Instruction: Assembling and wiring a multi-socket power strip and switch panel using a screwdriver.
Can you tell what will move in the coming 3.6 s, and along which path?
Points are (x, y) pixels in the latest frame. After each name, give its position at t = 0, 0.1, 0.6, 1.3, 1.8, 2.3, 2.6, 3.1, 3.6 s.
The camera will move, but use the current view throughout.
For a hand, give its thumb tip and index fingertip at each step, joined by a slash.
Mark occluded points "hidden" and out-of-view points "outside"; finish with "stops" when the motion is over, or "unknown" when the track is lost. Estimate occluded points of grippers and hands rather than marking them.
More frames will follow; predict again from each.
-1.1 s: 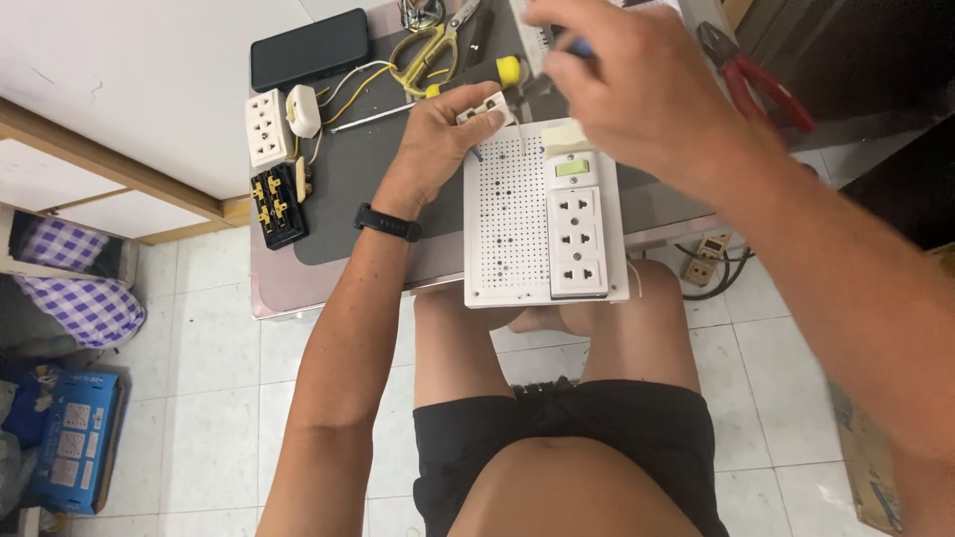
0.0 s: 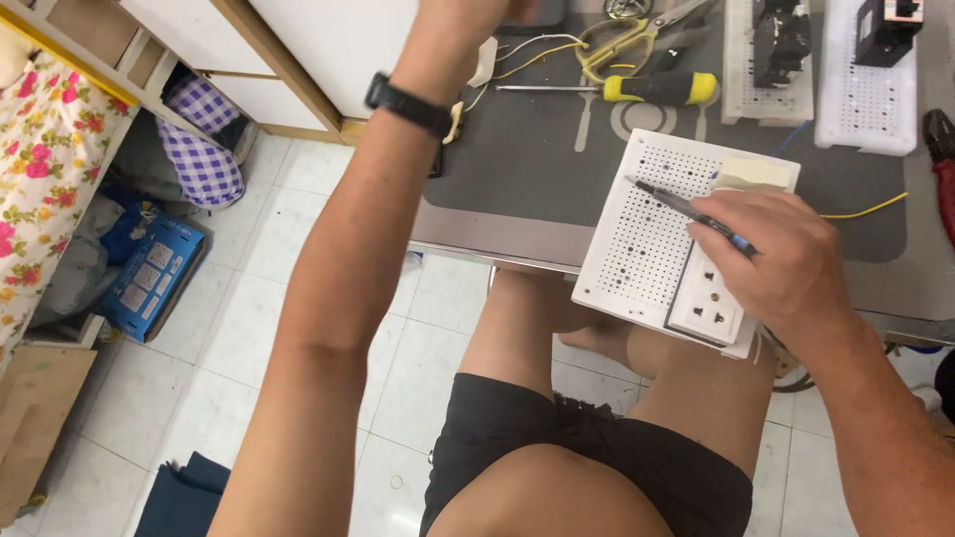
small white socket with blue and white wires: (529, 24) (513, 14) hidden hidden (470, 113) stops
slim black screwdriver with blue cap: (692, 215) (725, 223) (881, 220) (891, 234) (909, 233) (932, 227) (895, 232) (737, 178) (704, 160)
white perforated panel with switch and sockets: (685, 240) (685, 240) (685, 240) (685, 240) (685, 240) (675, 227) (642, 195) stops
right hand: (700, 224)/(702, 208) (733, 229)/(737, 214) (920, 240)/(913, 223) (925, 242)/(917, 228) (924, 239)/(947, 246) outside outside (860, 91)/(834, 82) (770, 87)/(741, 86)

